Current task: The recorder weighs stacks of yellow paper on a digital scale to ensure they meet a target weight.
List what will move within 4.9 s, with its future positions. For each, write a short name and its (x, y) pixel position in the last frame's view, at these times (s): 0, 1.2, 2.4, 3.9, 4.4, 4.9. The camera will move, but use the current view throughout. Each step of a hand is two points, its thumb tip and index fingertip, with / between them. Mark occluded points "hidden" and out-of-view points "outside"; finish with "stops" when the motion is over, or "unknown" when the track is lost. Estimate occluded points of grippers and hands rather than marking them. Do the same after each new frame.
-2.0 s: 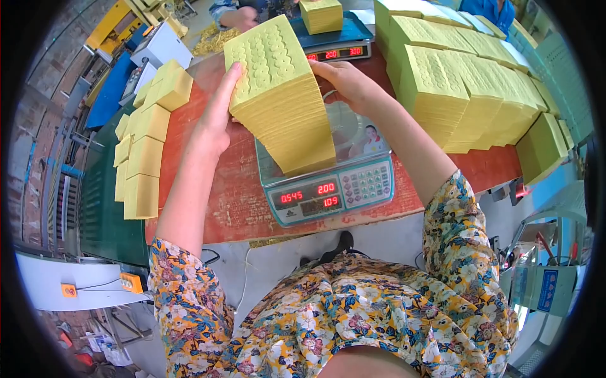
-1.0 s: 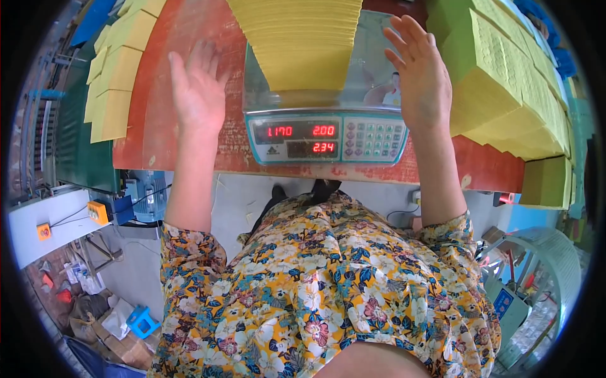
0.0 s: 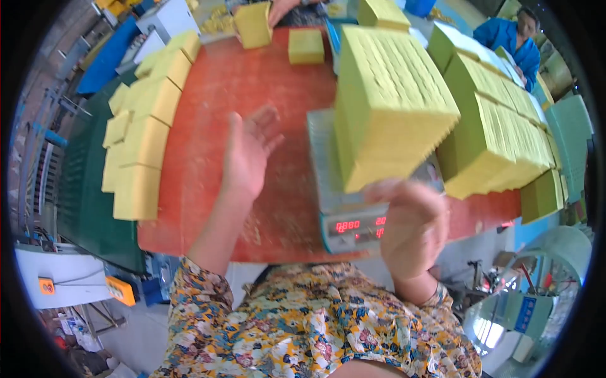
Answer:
thin bunch of yellow sheets: (306, 40) (306, 40) (270, 97) (398, 59) (400, 64) (402, 62)
left hand: (232, 114)/(267, 107) (305, 57)/(303, 55) (257, 116)/(258, 110) (351, 36)/(344, 55) (359, 41)/(348, 60) (331, 65)/(326, 92)
right hand: (429, 232)/(401, 189) (270, 175)/(264, 171) (290, 164)/(287, 163) (436, 73)/(428, 53) (436, 83)/(434, 62) (463, 102)/(454, 91)

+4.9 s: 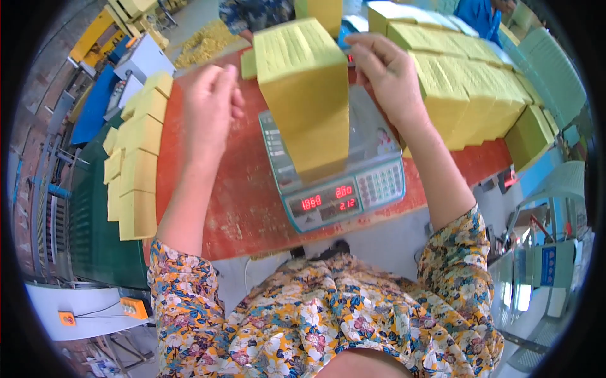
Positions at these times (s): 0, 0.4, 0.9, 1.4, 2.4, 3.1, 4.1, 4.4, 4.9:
tall yellow paper stack: (305, 94) (305, 94) (305, 94) (305, 94) (305, 118) (332, 150) (502, 136) (506, 135) (519, 137)
thin bunch of yellow sheets: (296, 47) (296, 47) (296, 47) (296, 47) (307, 80) (327, 112) (520, 125) (524, 122) hidden
left hand: (233, 67)/(235, 88) (211, 115)/(219, 132) (217, 134)/(227, 147) (224, 115)/(237, 110) (234, 127)/(256, 119) (265, 103)/(293, 109) (528, 132)/(512, 137) (530, 130)/(515, 136) (510, 146)/(495, 149)
right hand: (355, 50)/(349, 46) (368, 74)/(356, 68) (368, 87)/(355, 82) (371, 80)/(360, 72) (364, 158)/(363, 139) (372, 188)/(356, 181) (506, 185)/(497, 177) (502, 177)/(495, 175) (499, 186)/(492, 181)

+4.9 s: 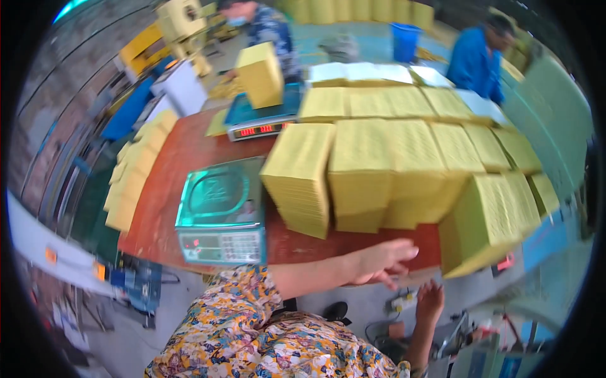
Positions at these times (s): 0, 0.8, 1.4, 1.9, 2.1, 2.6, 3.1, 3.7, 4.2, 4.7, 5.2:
short yellow paper stack: (123, 212) (123, 212) (123, 212) (117, 218) (120, 221) (141, 248) (145, 256) (164, 195) (182, 186) (184, 180) (185, 188)
left hand: (415, 248)/(411, 246) (131, 257)/(141, 251) (103, 236)/(108, 234) (115, 218)/(116, 220) (120, 226)/(120, 228) (135, 248)/(136, 233) (139, 245)/(139, 231) (161, 197)/(181, 189) (161, 217)/(177, 220) (171, 212)/(166, 191) (124, 212)/(117, 202)
right hand: (440, 288)/(433, 280) (149, 266)/(147, 269) (129, 248)/(127, 251) (121, 217)/(120, 207) (127, 219)/(124, 210) (165, 271)/(168, 264) (155, 270)/(156, 272) (144, 223)/(147, 191) (174, 213)/(168, 187) (176, 211)/(173, 189) (123, 222)/(119, 214)

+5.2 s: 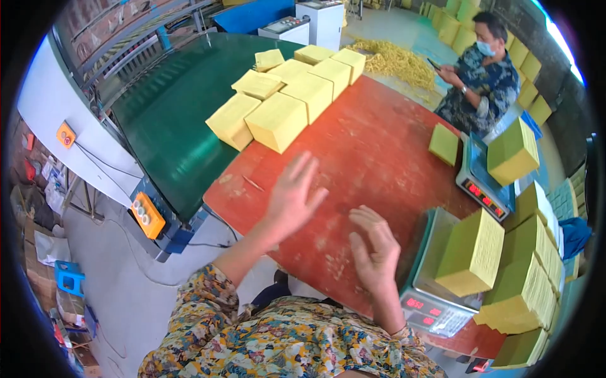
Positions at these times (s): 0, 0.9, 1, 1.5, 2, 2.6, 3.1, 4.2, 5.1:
short yellow paper stack: (277, 122) (308, 185) (316, 227) (304, 263) (290, 279) (300, 287) (518, 235) (500, 227) (502, 242)
left hand: (322, 191)/(312, 160) (308, 209)/(331, 174) (305, 254)/(342, 231) (262, 272)/(271, 261) (275, 285)/(275, 266) (264, 287)/(282, 275) (526, 217)/(509, 210) (478, 204)/(475, 206) (423, 284)/(428, 271)
right hand: (354, 236)/(356, 218) (346, 209)/(356, 192) (355, 216)/(366, 200) (326, 270)/(332, 251) (310, 292)/(324, 275) (344, 303)/(348, 287) (526, 244)/(512, 237) (514, 250)/(504, 237) (481, 342)/(479, 323)

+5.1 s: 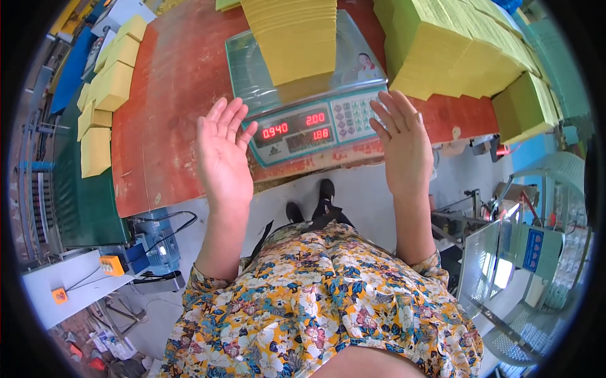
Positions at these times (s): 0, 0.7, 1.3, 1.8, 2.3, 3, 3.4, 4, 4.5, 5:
thin bunch of yellow sheets: outside outside outside outside outside outside outside (172, 55) outside outside
left hand: (196, 120)/(226, 100) (203, 109)/(235, 91) (184, 95)/(204, 86) (215, 15)/(216, 14) (237, 8)/(235, 7) (233, 2)/(232, 4) (199, 16)/(199, 14) (140, 94)/(160, 82) outside outside
right hand: (419, 115)/(393, 94) (415, 143)/(395, 121) (289, 96)/(266, 92) (209, 87)/(200, 82) (197, 87)/(200, 90) (210, 89)/(209, 90) (227, 66)/(232, 67) (200, 76)/(196, 50) outside outside

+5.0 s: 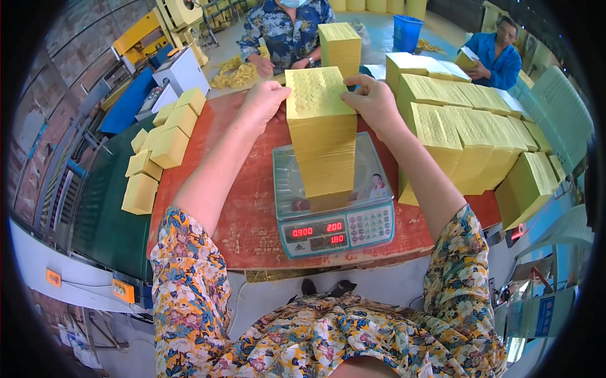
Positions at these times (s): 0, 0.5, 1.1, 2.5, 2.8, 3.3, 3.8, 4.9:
short yellow paper stack: (327, 173) (327, 173) (327, 173) (325, 202) (357, 218) (456, 236) (475, 233) hidden
short yellow paper stack: (321, 121) (321, 121) (321, 121) (315, 152) (350, 176) (472, 203) (499, 193) hidden
thin bunch of yellow sheets: (318, 92) (326, 93) hidden (309, 129) (342, 161) (470, 197) (500, 189) hidden
left hand: (291, 89)/(291, 99) (276, 97)/(278, 112) (214, 160)/(225, 161) (290, 123)/(308, 136) (333, 149)/(347, 158) (483, 197)/(476, 202) (515, 192)/(504, 199) (198, 217)/(210, 211)
right hand: (345, 98)/(348, 85) (369, 101)/(367, 93) (375, 128)/(366, 123) (360, 228)/(351, 225) (378, 232)/(363, 223) (485, 238)/(472, 235) (494, 247)/(486, 242) (247, 228)/(237, 230)

